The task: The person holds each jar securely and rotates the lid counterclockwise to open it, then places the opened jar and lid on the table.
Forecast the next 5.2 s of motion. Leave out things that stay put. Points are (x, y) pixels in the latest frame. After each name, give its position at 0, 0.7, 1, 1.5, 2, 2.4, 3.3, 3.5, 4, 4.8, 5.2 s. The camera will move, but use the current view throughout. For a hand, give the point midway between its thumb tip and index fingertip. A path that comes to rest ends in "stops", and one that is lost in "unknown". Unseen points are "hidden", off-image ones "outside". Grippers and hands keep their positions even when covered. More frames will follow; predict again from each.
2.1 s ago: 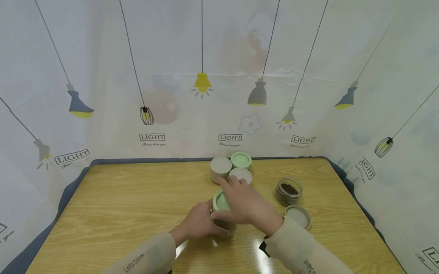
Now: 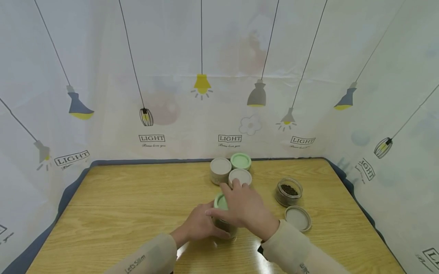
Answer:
tall clear jar with dark contents: (225, 225) (226, 225) (225, 224) (225, 225) (226, 225) (225, 224) (237, 210) (239, 205) (245, 201) (263, 196) (268, 194)
green lid: (223, 203) (223, 204) (223, 206) (222, 206) (223, 203) (227, 203) (266, 211) (272, 219) (273, 231) (279, 238) (283, 236)
left hand: (230, 213) (230, 213) (229, 216) (229, 217) (229, 216) (230, 213) (238, 209) (240, 205) (247, 202) (262, 197) (267, 193)
right hand: (216, 196) (216, 201) (217, 205) (218, 205) (218, 201) (222, 200) (258, 206) (264, 214) (265, 227) (273, 232) (278, 230)

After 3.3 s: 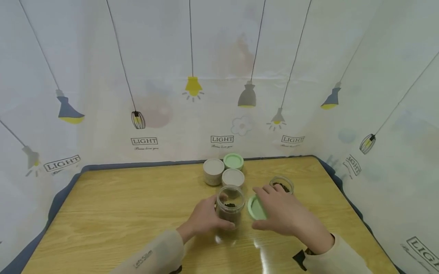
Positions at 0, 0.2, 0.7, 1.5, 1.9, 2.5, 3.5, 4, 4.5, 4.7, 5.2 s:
tall clear jar with dark contents: (230, 209) (232, 204) (239, 200) (256, 194) (261, 192) stops
green lid: (258, 208) (264, 215) (266, 227) (273, 234) (277, 231) (280, 229) (269, 227) (265, 225) stops
left hand: (232, 208) (233, 204) (240, 201) (255, 195) (260, 191) (261, 189) (259, 188) (259, 187) (258, 187) (258, 188) (254, 193)
right hand: (250, 203) (256, 212) (258, 224) (265, 229) (270, 227) (272, 225) (265, 221) stops

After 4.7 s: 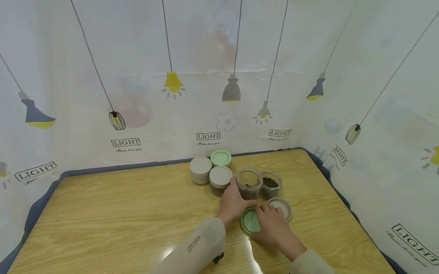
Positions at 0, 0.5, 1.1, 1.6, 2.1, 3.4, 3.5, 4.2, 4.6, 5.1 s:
short clear jar with white contents: (200, 177) (200, 177) (200, 177) (200, 177) (200, 177) (201, 176) (201, 176) (200, 177) (195, 176) (189, 192)
grey lid: (200, 164) (200, 164) (200, 164) (200, 164) (200, 164) (200, 165) (200, 166) (200, 165) (194, 166) (188, 181)
left hand: (246, 185) (242, 190) (226, 204) (201, 195) (193, 181) (202, 168) (202, 168) (203, 169) (197, 169) (192, 183)
right hand: (251, 218) (251, 218) (245, 221) (228, 218) (214, 216) (207, 215) (207, 214) (208, 214) (204, 216) (207, 212)

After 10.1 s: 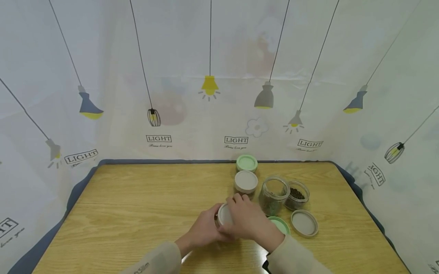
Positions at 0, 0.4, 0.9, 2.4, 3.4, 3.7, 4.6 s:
right hand: (224, 212) (219, 214) (222, 202) (220, 207) (224, 217) (220, 211) (225, 212)

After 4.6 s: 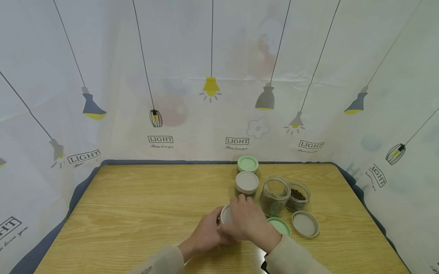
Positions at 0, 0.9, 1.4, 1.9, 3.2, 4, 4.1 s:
short clear jar with white contents: (226, 229) (227, 231) (228, 230) (228, 227) (226, 215) (229, 206) (229, 206)
grey lid: (228, 216) (229, 221) (230, 217) (235, 214) (255, 233) (252, 239) (251, 239)
left hand: (234, 217) (236, 217) (236, 219) (234, 218) (228, 208) (231, 200) (231, 200)
right hand: (226, 212) (224, 219) (226, 213) (232, 210) (249, 228) (246, 230) (245, 231)

